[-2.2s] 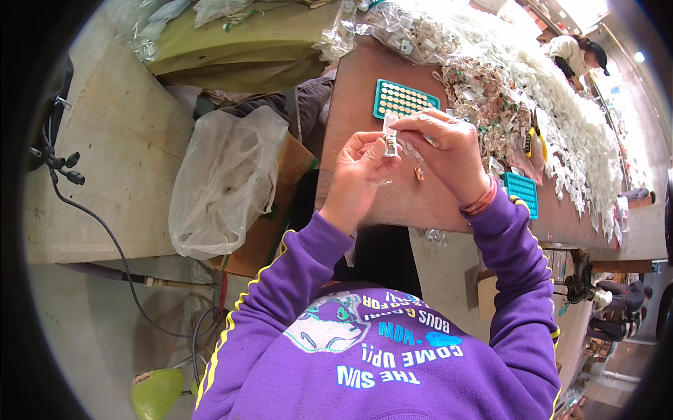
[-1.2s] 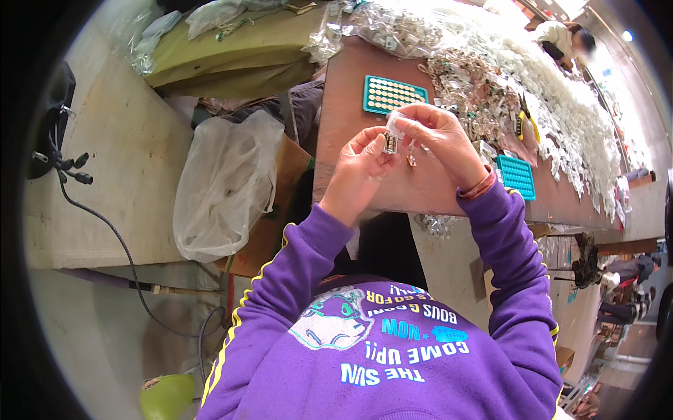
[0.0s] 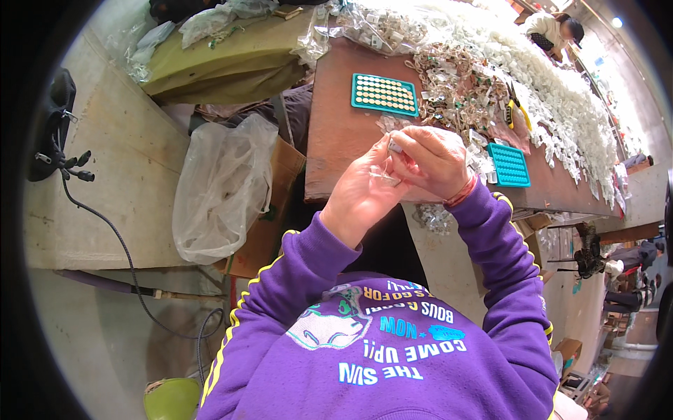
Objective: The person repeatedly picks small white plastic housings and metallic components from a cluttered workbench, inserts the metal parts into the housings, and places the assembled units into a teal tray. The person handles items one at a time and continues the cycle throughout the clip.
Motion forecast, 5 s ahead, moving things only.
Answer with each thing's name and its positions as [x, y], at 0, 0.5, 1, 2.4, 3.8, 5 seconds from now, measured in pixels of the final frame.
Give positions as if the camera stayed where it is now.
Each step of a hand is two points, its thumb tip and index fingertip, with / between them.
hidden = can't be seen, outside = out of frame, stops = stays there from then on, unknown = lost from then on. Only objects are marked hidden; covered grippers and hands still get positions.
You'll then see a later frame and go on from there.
white plastic battery housing: [394, 146] [397, 144] [394, 149] [357, 128] [389, 139] [388, 141]
left hand: [380, 136]/[396, 137] [391, 141]/[396, 139] [378, 141]/[388, 135] [342, 128]/[348, 118] [375, 132]/[388, 127] [378, 134]/[388, 130]
right hand: [396, 156]/[394, 138] [399, 150]/[395, 135] [396, 155]/[393, 137] [375, 120]/[372, 115] [404, 135]/[406, 134] [401, 144]/[399, 137]

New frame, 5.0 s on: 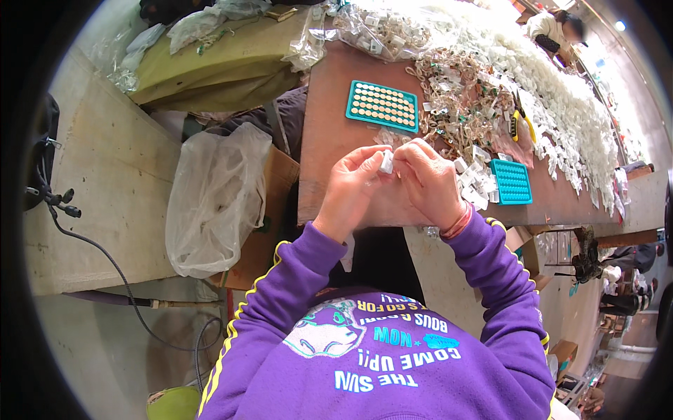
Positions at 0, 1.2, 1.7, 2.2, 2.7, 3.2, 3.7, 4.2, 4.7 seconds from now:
white plastic battery housing: hidden hidden hidden hidden [399, 105] [360, 140] [369, 174] [375, 184] [365, 165]
copper LED wire with small circuit board: [400, 173] [400, 173] [400, 173] [400, 173] [404, 169] [408, 164] [400, 166] [402, 167] [412, 166]
left hand: [376, 155]/[387, 148] [431, 64]/[439, 42] [417, 104]/[410, 98] [436, 79]/[436, 77] [397, 97]/[397, 95] [349, 120]/[357, 118] [388, 176]/[384, 168] [394, 190]/[390, 190] [373, 172]/[382, 157]
right hand: [401, 165]/[399, 159] [472, 210]/[476, 210] [464, 218]/[463, 217] [453, 203]/[454, 201] [397, 172]/[396, 162] [415, 170]/[413, 153] [405, 164]/[401, 151] [407, 164]/[404, 153] [418, 163]/[412, 148]

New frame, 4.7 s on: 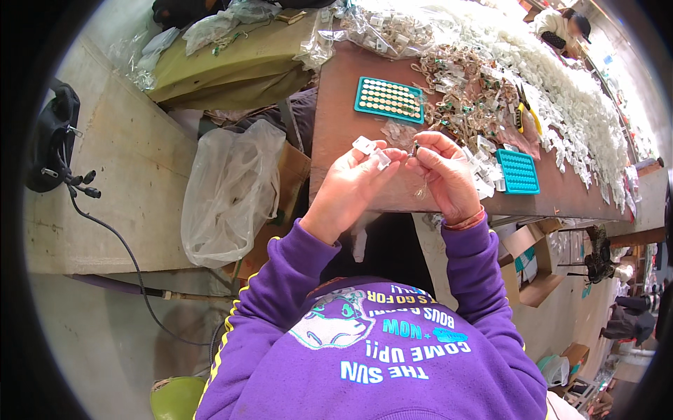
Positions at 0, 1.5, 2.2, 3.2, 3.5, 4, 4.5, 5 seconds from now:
white plastic battery housing: [372, 152] [389, 165] [387, 162] [386, 158] [386, 157] [391, 159] [380, 133] [376, 132]
copper LED wire with small circuit board: [415, 151] [401, 183] [395, 181] [395, 174] [393, 174] hidden hidden hidden
left hand: [379, 158]/[388, 145] [391, 168]/[383, 167] [382, 158]/[379, 161] [392, 169]/[379, 165] [393, 170]/[381, 166] [379, 158]/[383, 160] [367, 134]/[373, 132] [363, 135]/[370, 130]
right hand: [422, 150]/[416, 136] [406, 186]/[408, 181] [400, 193]/[402, 190] [400, 185]/[400, 181] [404, 182]/[402, 178] [394, 183]/[395, 177] [431, 105]/[427, 98] [433, 112]/[433, 110]

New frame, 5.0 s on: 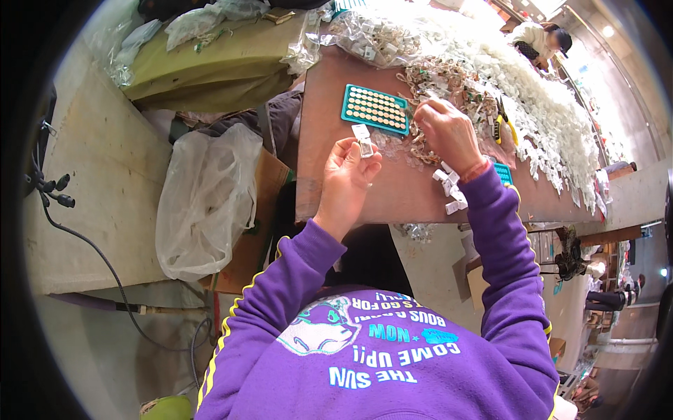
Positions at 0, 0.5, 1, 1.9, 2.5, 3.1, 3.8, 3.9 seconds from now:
right hand: [419, 123]/[420, 122] [403, 107]/[403, 105] [399, 107]/[397, 103] [384, 153]/[384, 150] [386, 153]/[378, 141] [405, 113]/[404, 110] [385, 148]/[386, 144] [385, 148]/[386, 144]

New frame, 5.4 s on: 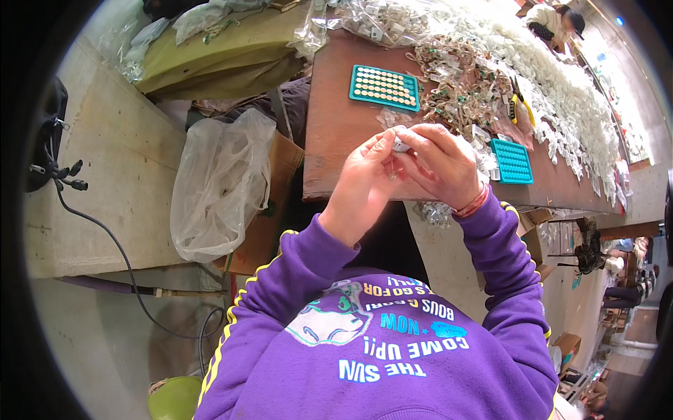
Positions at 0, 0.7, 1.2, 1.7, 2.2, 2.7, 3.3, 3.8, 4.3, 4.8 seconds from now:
white plastic battery housing: [400, 142] [389, 137] [364, 119] [379, 125] [382, 127] [376, 127] [391, 139] [394, 142] [392, 145] hidden
copper LED wire with small circuit board: hidden hidden [382, 151] hidden hidden hidden [351, 124] stops
left hand: [386, 138]/[404, 132] [373, 135]/[385, 125] [350, 121]/[354, 106] [365, 123]/[372, 112] [367, 126]/[376, 114] [362, 123]/[369, 113] [382, 134]/[394, 125] [386, 136]/[395, 130] [383, 139]/[392, 136] [436, 114]/[458, 95]
right hand: [404, 156]/[403, 134] [409, 152]/[414, 130] [391, 176]/[391, 160] [413, 143]/[411, 139] [410, 147]/[406, 142] [393, 148]/[392, 140] [408, 136]/[407, 132] [409, 139]/[410, 136] [405, 147]/[408, 143] [466, 169]/[468, 165]

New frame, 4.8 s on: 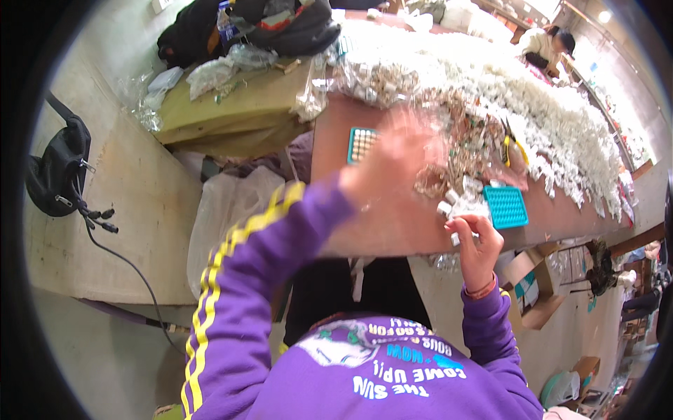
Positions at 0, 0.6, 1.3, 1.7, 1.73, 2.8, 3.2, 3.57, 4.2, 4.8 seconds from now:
copper LED wire with small circuit board: [349, 187] [349, 187] [349, 187] [349, 188] [349, 188] [349, 189] [371, 201] [395, 208] [401, 215] [397, 219]
white plastic battery housing: hidden hidden hidden [417, 189] [414, 188] [327, 201] [335, 204] [362, 216] [373, 229] [379, 213]
left hand: [422, 175]/[441, 157] [392, 198]/[399, 186] [431, 204]/[439, 197] [411, 188]/[418, 182] [408, 186]/[417, 180] [349, 191]/[344, 184] [357, 194]/[366, 186] [383, 208]/[386, 200] [398, 223]/[393, 213] [389, 226]/[391, 205]
right hand: [454, 223]/[456, 219] [457, 228]/[460, 224] [461, 232]/[464, 233] [439, 220]/[443, 218] [437, 219]/[440, 217] [381, 223]/[372, 213] [396, 246]/[389, 237] [415, 236]/[418, 224] [407, 228]/[410, 223] [407, 223]/[401, 223]

